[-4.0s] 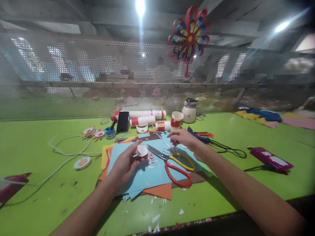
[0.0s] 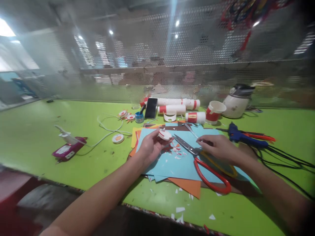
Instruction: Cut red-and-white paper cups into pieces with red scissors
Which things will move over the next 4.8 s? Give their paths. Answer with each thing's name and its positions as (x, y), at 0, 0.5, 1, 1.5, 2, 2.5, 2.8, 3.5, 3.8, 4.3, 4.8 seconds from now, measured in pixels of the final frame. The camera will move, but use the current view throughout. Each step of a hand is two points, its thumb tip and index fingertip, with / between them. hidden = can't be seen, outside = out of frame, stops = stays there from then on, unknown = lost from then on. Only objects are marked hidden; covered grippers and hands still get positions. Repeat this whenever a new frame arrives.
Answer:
white paper cup base: (165, 135) (167, 136) (165, 134) (120, 124) (125, 147) stops
red and yellow scissors: (198, 156) (198, 156) (198, 156) (198, 156) (198, 156) (198, 156) (198, 156) (198, 156) (199, 154) (198, 154) (201, 150)
stack of colored paper sheets: (178, 157) (178, 157) (178, 157) (178, 157) (178, 157) (178, 157) (178, 157) (178, 157) (171, 150) stops
left hand: (161, 130)/(165, 132) (163, 130)/(167, 132) (161, 127)/(165, 128) (117, 121)/(120, 119) (125, 140)/(125, 139) (128, 124)/(128, 125) (175, 142)/(174, 143) (178, 179)/(179, 171) (179, 194)/(177, 180) (174, 179)/(178, 184) (181, 176)/(177, 177)
right hand: (200, 142)/(198, 146) (201, 141)/(199, 143) (207, 144)/(207, 143) (206, 148)/(203, 146) (208, 145)/(204, 144) (211, 141)/(211, 140) (225, 126)/(225, 126) (207, 187)/(204, 183) (208, 176)/(201, 165) (221, 177)/(204, 156) (213, 162)/(211, 149)

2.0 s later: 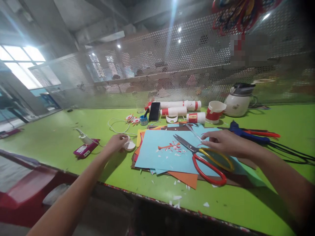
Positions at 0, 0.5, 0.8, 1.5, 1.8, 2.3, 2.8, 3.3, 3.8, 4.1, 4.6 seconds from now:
stack of colored paper sheets: (176, 153) (176, 153) (176, 153) (176, 153) (169, 147) (167, 145) (168, 145) stops
small red and gold cup cutout: hidden hidden (222, 141) (222, 141) (222, 141) (222, 141) (222, 141) (222, 141) (221, 137) (215, 132) (208, 134)
left hand: (130, 140)/(130, 139) (131, 125)/(131, 126) (171, 139)/(171, 141) (174, 170)/(176, 165) (174, 183)/(173, 172) (171, 171)/(174, 175) (177, 168)/(174, 169) (171, 168)/(172, 174) (174, 170)/(171, 174) (170, 168)/(172, 174) (169, 168)/(172, 174)
right hand: (202, 141)/(201, 141) (205, 137)/(206, 137) (216, 123)/(218, 123) (200, 177)/(198, 174) (202, 169)/(196, 159) (215, 170)/(201, 152) (209, 157)/(207, 146) (226, 144)/(225, 140) (217, 138)/(217, 135) (216, 132)/(215, 130) (210, 134)/(207, 133)

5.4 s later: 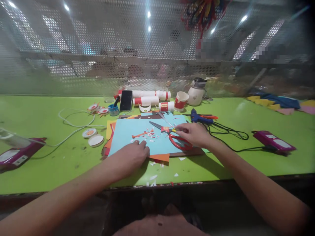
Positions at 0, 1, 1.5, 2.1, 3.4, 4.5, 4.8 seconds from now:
cut red-and-white paper cup wall: (145, 108) (145, 108) (145, 108) (145, 108) (145, 108) (151, 105) (161, 112)
small red paper scrap: hidden (156, 160) (165, 152) (176, 140) (153, 132) (147, 134) (145, 132)
left hand: (140, 155)/(143, 157) (139, 146)/(140, 148) (140, 145)/(140, 147) (142, 149)/(141, 152) (155, 131)/(155, 130) (148, 130)/(150, 131) (148, 128)/(147, 131)
right hand: (176, 131)/(176, 130) (159, 166)/(163, 165) (160, 162)/(164, 162) (176, 142)/(178, 146) (164, 116)/(164, 116) (155, 112)/(152, 111) (165, 119)/(160, 119)

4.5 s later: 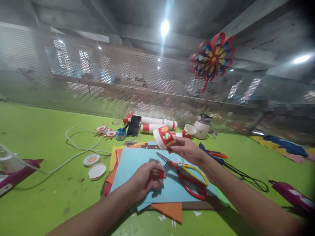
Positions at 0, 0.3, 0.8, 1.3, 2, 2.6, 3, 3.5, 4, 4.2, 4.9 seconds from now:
cut red-and-white paper cup wall: (164, 138) (176, 148) (170, 155) (175, 156) (172, 160) (173, 160) (176, 159) (176, 157) (178, 154) (185, 152) (248, 222)
left hand: (161, 168)/(163, 169) (161, 164)/(159, 168) (164, 172)/(163, 167) (163, 172)/(165, 166) (168, 172)/(170, 171) (170, 166)/(168, 174) (163, 161)/(166, 164) (166, 166)/(168, 169) (170, 172)/(170, 175) (170, 173)/(170, 175) (164, 183)/(170, 174)
right hand: (169, 147)/(165, 144) (181, 158)/(176, 157) (179, 161)/(176, 161) (179, 167)/(176, 166) (178, 168)/(178, 170) (175, 170)/(174, 170) (178, 165)/(176, 165) (182, 157)/(178, 160) (184, 157)/(179, 158) (194, 159)/(187, 157) outside

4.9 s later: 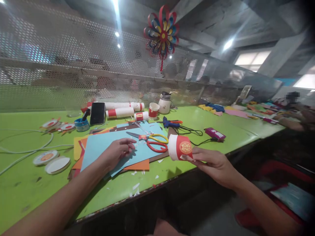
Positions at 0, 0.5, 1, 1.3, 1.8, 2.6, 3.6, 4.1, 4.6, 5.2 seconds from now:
red and yellow scissors: (149, 139) (149, 139) (149, 139) (149, 139) (149, 139) (147, 138) (142, 126) (151, 116) (145, 120) (142, 139)
cut red-and-white paper cup wall: (180, 148) (149, 118) (119, 117) (117, 121) (126, 126) (127, 128) (137, 144) (139, 125) (133, 130) (107, 118)
left hand: (132, 150)/(136, 143) (135, 146)/(138, 146) (123, 135)/(124, 134) (115, 126)/(119, 129) (125, 129)/(128, 129) (124, 135)/(126, 132) (129, 142)/(129, 144) (135, 135)/(139, 142) (131, 131)/(132, 136) (107, 120)/(105, 125)
right hand: (193, 161)/(186, 159) (157, 129)/(155, 128) (123, 122)/(122, 121) (120, 128)/(118, 127) (131, 136)/(130, 137) (155, 144)/(148, 138) (138, 135)/(137, 129) (143, 121)/(146, 116) (137, 128)/(140, 123) (139, 145)/(141, 149)

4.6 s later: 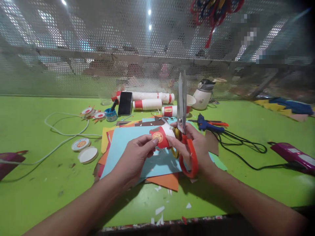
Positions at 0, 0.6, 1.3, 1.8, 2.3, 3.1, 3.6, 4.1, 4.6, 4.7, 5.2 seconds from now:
red and yellow scissors: (183, 128) (171, 152) (167, 150) stops
cut red-and-white paper cup wall: (161, 136) (131, 117) (137, 121) stops
left hand: (159, 138)/(159, 144) (130, 119)/(128, 124) (135, 124)/(133, 129) (135, 124)/(134, 129) (135, 124)/(134, 129) (136, 124)/(135, 129) (136, 125)/(134, 129) (139, 125)/(136, 131) stops
right hand: (168, 136)/(172, 127) (169, 160)/(170, 162) (170, 156)/(165, 159) (168, 157)/(169, 165) (170, 158)/(168, 161) (168, 156)/(167, 162) (168, 157)/(165, 159) (167, 156)/(167, 162) (168, 156)/(168, 162) (168, 156)/(167, 160) (167, 156)/(167, 160)

